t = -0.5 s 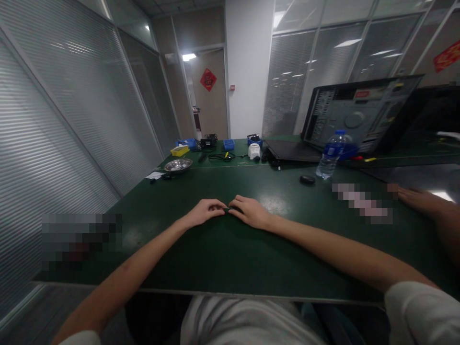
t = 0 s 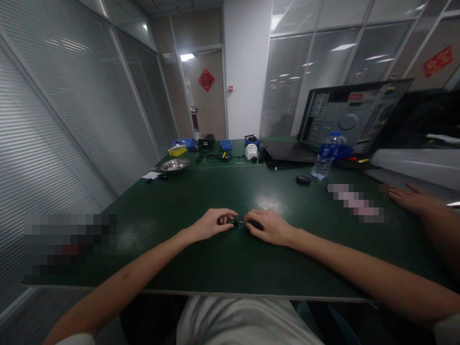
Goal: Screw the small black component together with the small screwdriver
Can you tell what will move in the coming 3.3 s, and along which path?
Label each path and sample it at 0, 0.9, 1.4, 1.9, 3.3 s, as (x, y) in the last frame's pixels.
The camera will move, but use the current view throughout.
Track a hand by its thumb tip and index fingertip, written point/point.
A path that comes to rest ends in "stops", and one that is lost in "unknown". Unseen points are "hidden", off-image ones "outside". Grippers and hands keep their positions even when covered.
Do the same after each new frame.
small black component: (233, 221) (234, 224) (232, 224) (232, 222) (145, 192)
left hand: (234, 227)/(238, 217) (233, 226)/(237, 223) (231, 214)/(234, 215) (228, 223)/(239, 217) (143, 195)/(146, 193)

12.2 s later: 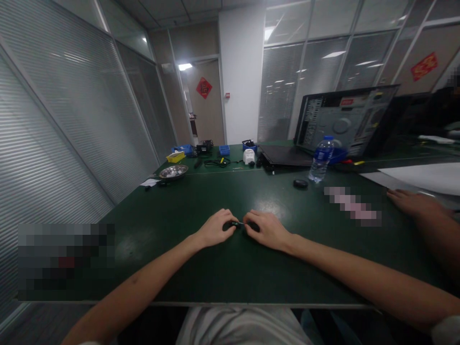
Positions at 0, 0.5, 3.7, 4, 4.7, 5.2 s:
small black-handled screwdriver: (251, 225) (251, 226) hidden (241, 325) (253, 227) (251, 230)
small black component: (236, 225) (235, 225) (149, 202) (158, 200) (238, 228) (237, 229)
left hand: (236, 228)/(240, 225) (237, 226)/(239, 225) (149, 202)/(151, 200) (157, 201)/(160, 198) (238, 230)/(243, 219) (238, 231)/(242, 228)

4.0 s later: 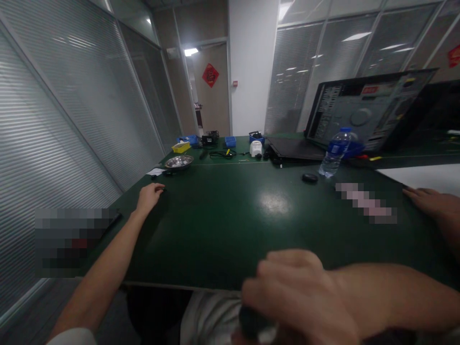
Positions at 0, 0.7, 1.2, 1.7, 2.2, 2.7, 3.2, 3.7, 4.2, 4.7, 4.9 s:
small black-handled screwdriver: (252, 321) (260, 220) (257, 222) (254, 222) (254, 222) (255, 221) (258, 216) stops
small black component: (163, 189) (244, 220) (243, 221) (244, 221) (241, 220) (238, 217) (197, 192) (153, 190) stops
left hand: (162, 190)/(166, 187) (244, 222)/(249, 211) (244, 223)/(248, 221) (244, 219)/(246, 219) (238, 216)/(244, 217) (244, 222)/(245, 218) (196, 194)/(199, 189) (151, 191)/(152, 189) stops
right hand: (239, 299)/(234, 292) (257, 223)/(255, 222) (255, 225)/(252, 224) (252, 225)/(250, 224) (252, 225)/(250, 224) (252, 222)/(252, 222) stops

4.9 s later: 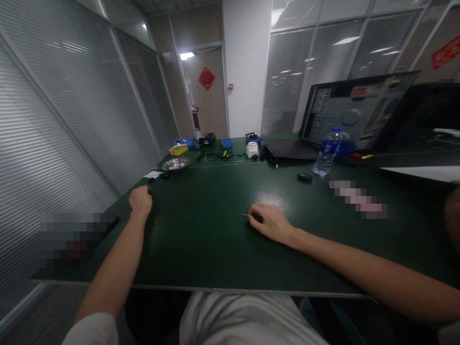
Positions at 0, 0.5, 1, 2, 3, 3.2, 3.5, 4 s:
small black component: (150, 191) (188, 192) (238, 218) stops
left hand: (146, 195)/(149, 191) (187, 195)/(191, 190) (240, 222)/(243, 216) (238, 222)/(243, 220) stops

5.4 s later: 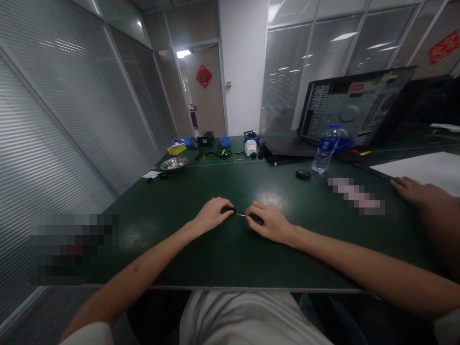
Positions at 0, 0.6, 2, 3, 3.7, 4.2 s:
small black component: (231, 209) (146, 192) (141, 194) hidden (144, 193) (143, 195)
left hand: (232, 213)/(234, 209) (146, 192)/(147, 190) (139, 194)/(141, 193) (138, 195)/(137, 193) (143, 192)/(142, 193) (145, 196)/(143, 194)

